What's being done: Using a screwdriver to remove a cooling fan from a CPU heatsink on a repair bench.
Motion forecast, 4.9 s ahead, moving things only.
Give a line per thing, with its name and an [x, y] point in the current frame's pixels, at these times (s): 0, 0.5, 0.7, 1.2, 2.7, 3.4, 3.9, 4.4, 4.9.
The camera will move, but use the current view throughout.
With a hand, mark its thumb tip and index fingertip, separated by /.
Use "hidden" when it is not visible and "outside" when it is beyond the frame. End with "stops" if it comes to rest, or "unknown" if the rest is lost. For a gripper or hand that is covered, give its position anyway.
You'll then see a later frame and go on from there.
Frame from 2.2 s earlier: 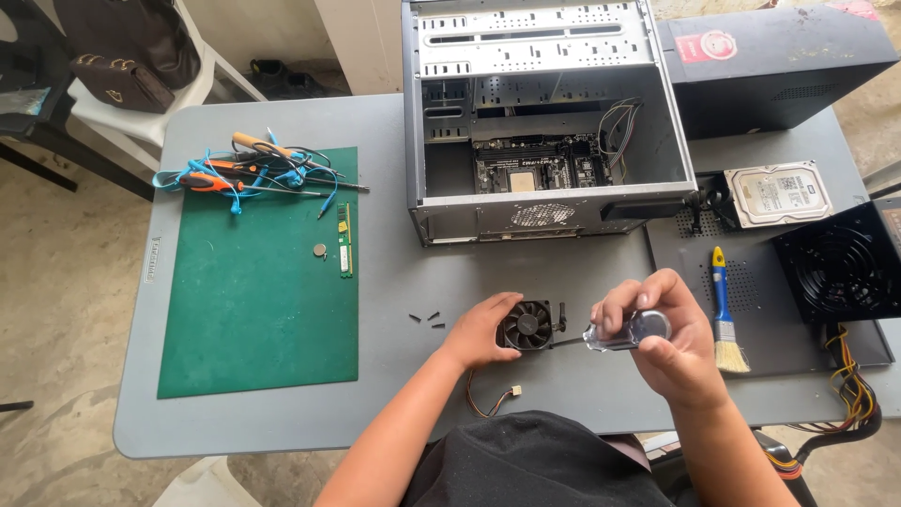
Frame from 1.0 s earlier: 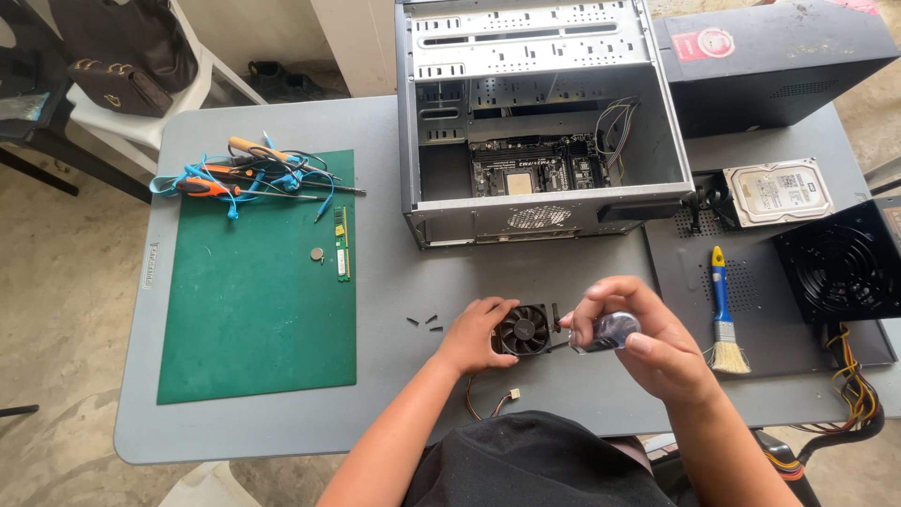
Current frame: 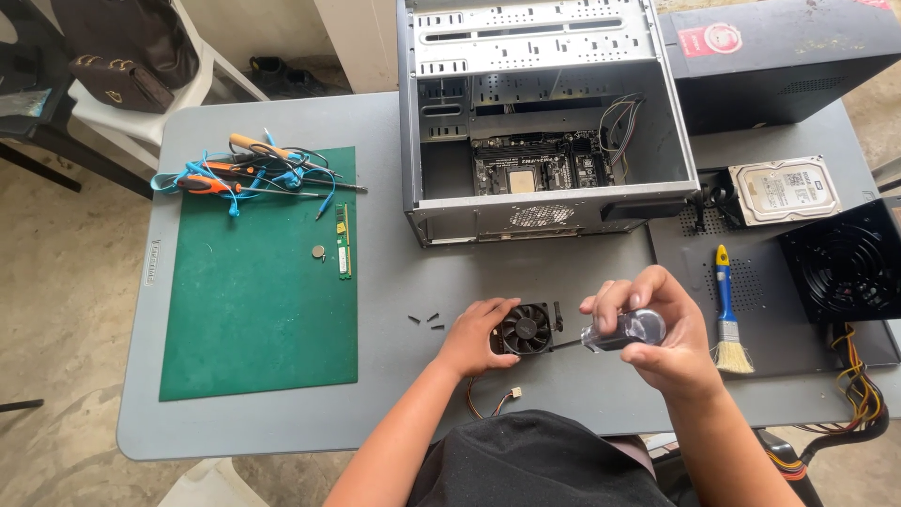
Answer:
clear-handled screwdriver: [605, 335] [595, 337] [594, 339] [594, 337] [604, 333] [599, 330] [580, 319] [579, 331] [587, 328]
left hand: [515, 365]/[518, 303] [516, 366]/[518, 303] [515, 366]/[518, 302] [515, 366]/[518, 302] [516, 366]/[517, 302] [517, 365]/[518, 303] [512, 349]/[511, 287] stops
right hand: [634, 357]/[631, 299] [635, 352]/[613, 314] [633, 360]/[603, 303] [613, 353]/[611, 296] [660, 340]/[625, 303] [667, 320]/[616, 303] [575, 327]/[611, 307] [622, 341]/[601, 342] [634, 330]/[603, 328]

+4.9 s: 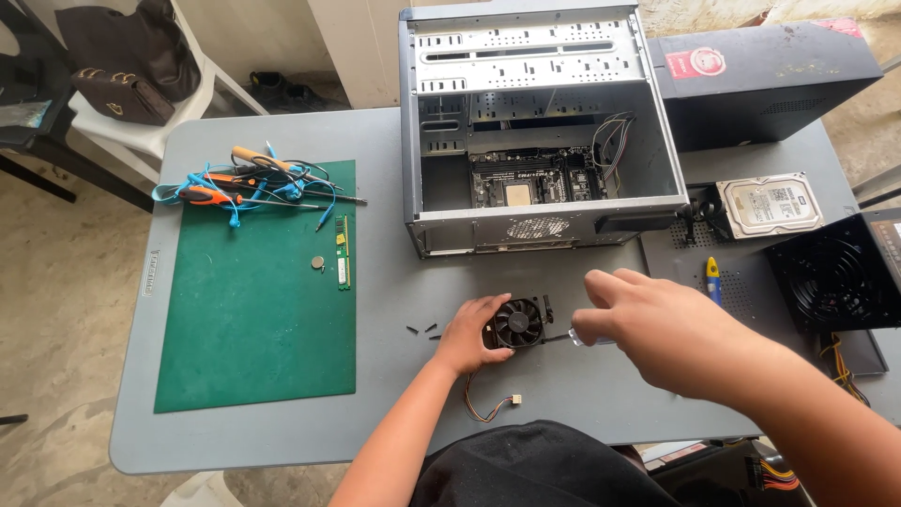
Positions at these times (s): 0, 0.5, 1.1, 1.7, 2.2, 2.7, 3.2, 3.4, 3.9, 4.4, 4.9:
clear-handled screwdriver: [581, 335] [580, 336] [581, 327] [580, 326] [589, 331] [584, 327] [572, 303] [588, 317] [608, 321] [611, 328] [562, 336]
left hand: [508, 353]/[508, 297] [508, 353]/[508, 297] [508, 353]/[508, 297] [508, 353]/[508, 297] [508, 353]/[507, 297] [507, 353]/[507, 297] [508, 358]/[506, 297] [509, 358]/[505, 299] [512, 357]/[506, 295] [525, 351]/[525, 296] [511, 325]/[500, 288]
right hand: [626, 336]/[597, 335] [588, 358]/[591, 322] [583, 335]/[608, 318] [561, 350]/[612, 328] [564, 352]/[625, 327] [588, 335]/[610, 328] [563, 317]/[576, 264] [597, 321]/[608, 284] [645, 314]/[626, 303] [648, 323]/[630, 317] [571, 353]/[563, 328]

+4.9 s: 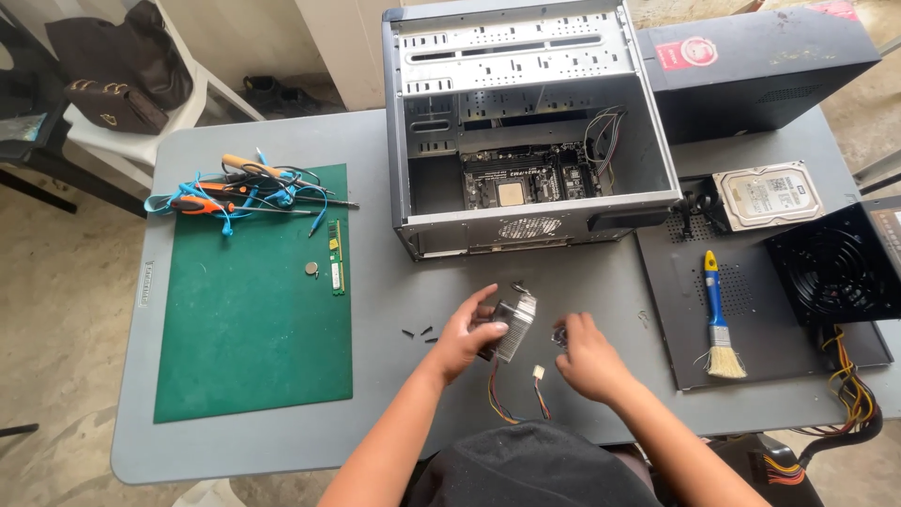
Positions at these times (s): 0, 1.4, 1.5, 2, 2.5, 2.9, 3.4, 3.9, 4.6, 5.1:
CPU heatsink with black cooling fan: [510, 327] [520, 354] [509, 350] [508, 333] [513, 335] [512, 334] [512, 335] [511, 335] [518, 339] [517, 329]
clear-handled screwdriver: [560, 337] [547, 336] [546, 336] [560, 339] [643, 319] [607, 331] [621, 339] [580, 353] [559, 356] [559, 348]
left hand: [507, 328]/[496, 290] [511, 331]/[518, 333] [513, 332]/[509, 324] [519, 355]/[513, 306] [520, 360]/[521, 304] [521, 360]/[522, 305] [523, 361]/[521, 306] [526, 359]/[519, 306] [522, 346]/[526, 306] [525, 355]/[525, 303]
right hand: [570, 353]/[562, 328] [517, 366]/[522, 322] [533, 351]/[539, 314] [582, 364]/[586, 343] [616, 302]/[620, 322] [572, 321]/[579, 340] [587, 328]/[592, 347] [583, 345]/[580, 332] [585, 403]/[547, 369] [557, 401]/[553, 357]

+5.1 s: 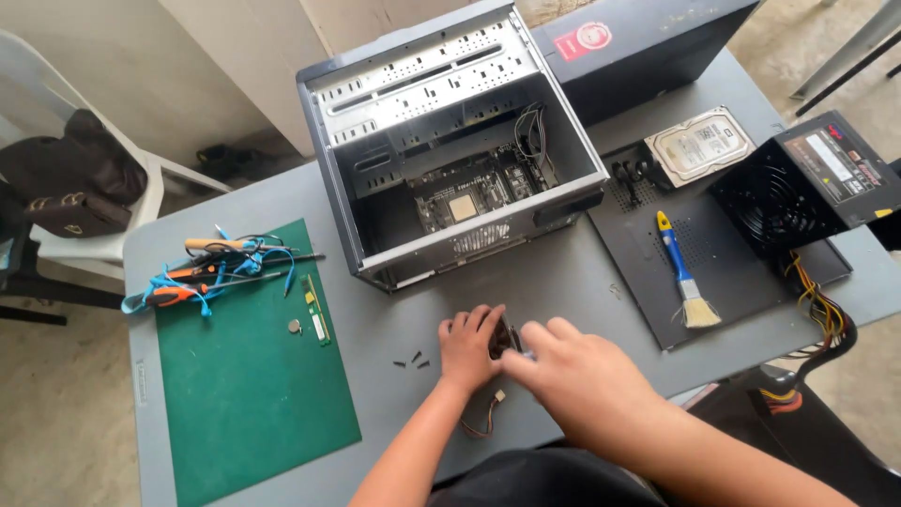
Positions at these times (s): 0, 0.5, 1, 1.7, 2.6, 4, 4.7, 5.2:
CPU heatsink with black cooling fan: [500, 338] [502, 346] [500, 355] [495, 360] [499, 355] [505, 361] stops
clear-handled screwdriver: [527, 355] [540, 388] [534, 376] [527, 403] [525, 377] [537, 370] [540, 345] [546, 356]
left hand: [513, 360]/[500, 312] [505, 381]/[505, 321] [505, 382]/[498, 325] [502, 386]/[496, 331] [526, 368]/[516, 369] [528, 373]/[521, 367] [532, 374]/[516, 364] [531, 370]/[516, 355]
right hand: [536, 405]/[521, 366] [555, 406]/[546, 376] [538, 395]/[527, 358] [538, 405]/[506, 398] [525, 397]/[497, 370] [513, 409]/[492, 342] [515, 367]/[509, 340] [516, 378]/[509, 348]

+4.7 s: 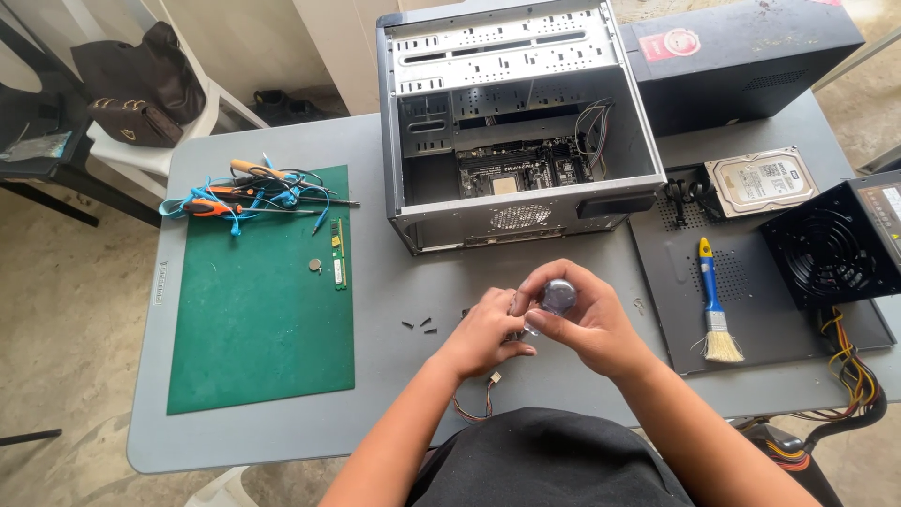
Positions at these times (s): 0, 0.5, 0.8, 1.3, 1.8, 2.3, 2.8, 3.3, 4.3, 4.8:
CPU heatsink with black cooling fan: [511, 332] [508, 329] hidden hidden hidden hidden [504, 330] [509, 349] [519, 348] [524, 354]
clear-handled screwdriver: [550, 303] [553, 315] [557, 316] [557, 317] [520, 326] [550, 324] [589, 323] [541, 352] [567, 355] [752, 382]
left hand: [529, 350]/[517, 337] [529, 347]/[518, 330] [533, 349]/[516, 343] [528, 345]/[525, 325] [521, 347]/[518, 314] [529, 345]/[515, 334] [505, 359]/[502, 299] [498, 346]/[504, 300] [519, 350]/[518, 308] [537, 398]/[522, 289]
right hand: [521, 318]/[520, 293] [518, 330]/[519, 301] [517, 337]/[516, 305] [512, 333]/[509, 311] [501, 351]/[493, 317] [502, 347]/[500, 307] [547, 321]/[548, 312] [511, 365]/[526, 306] [527, 377]/[543, 317] [805, 364]/[801, 380]

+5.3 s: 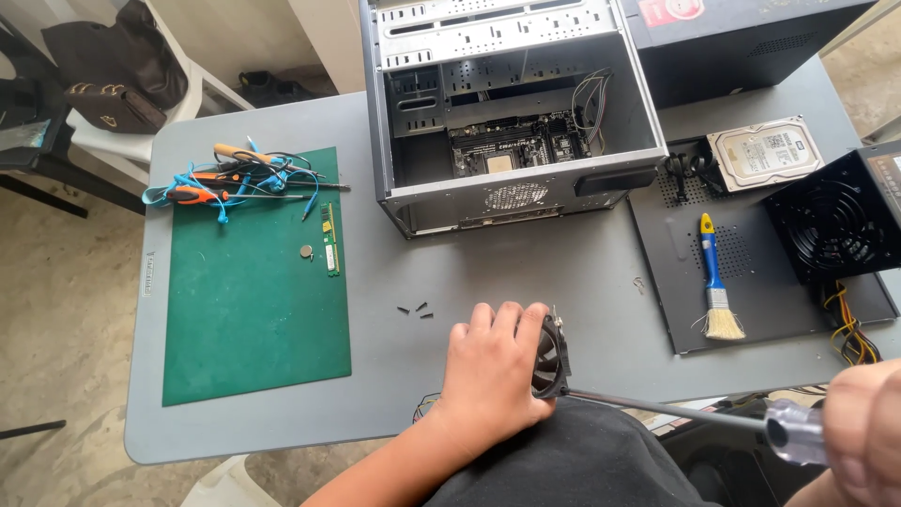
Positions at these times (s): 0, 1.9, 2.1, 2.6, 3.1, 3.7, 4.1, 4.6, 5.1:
CPU heatsink with black cooling fan: [545, 356] [495, 322] [446, 297] [444, 324] [454, 319] [451, 309] [442, 319] [428, 311] [434, 315]
clear-handled screwdriver: hidden [773, 384] [708, 370] [716, 424] [695, 422] [691, 437] [685, 425] [691, 415] [694, 403]
left hand: [552, 405]/[538, 316] [508, 342]/[484, 278] [471, 317]/[436, 269] [467, 340]/[426, 301] [467, 359]/[434, 309] [464, 337]/[420, 322] [451, 363]/[412, 350] [429, 352]/[390, 342] [444, 355]/[404, 344]

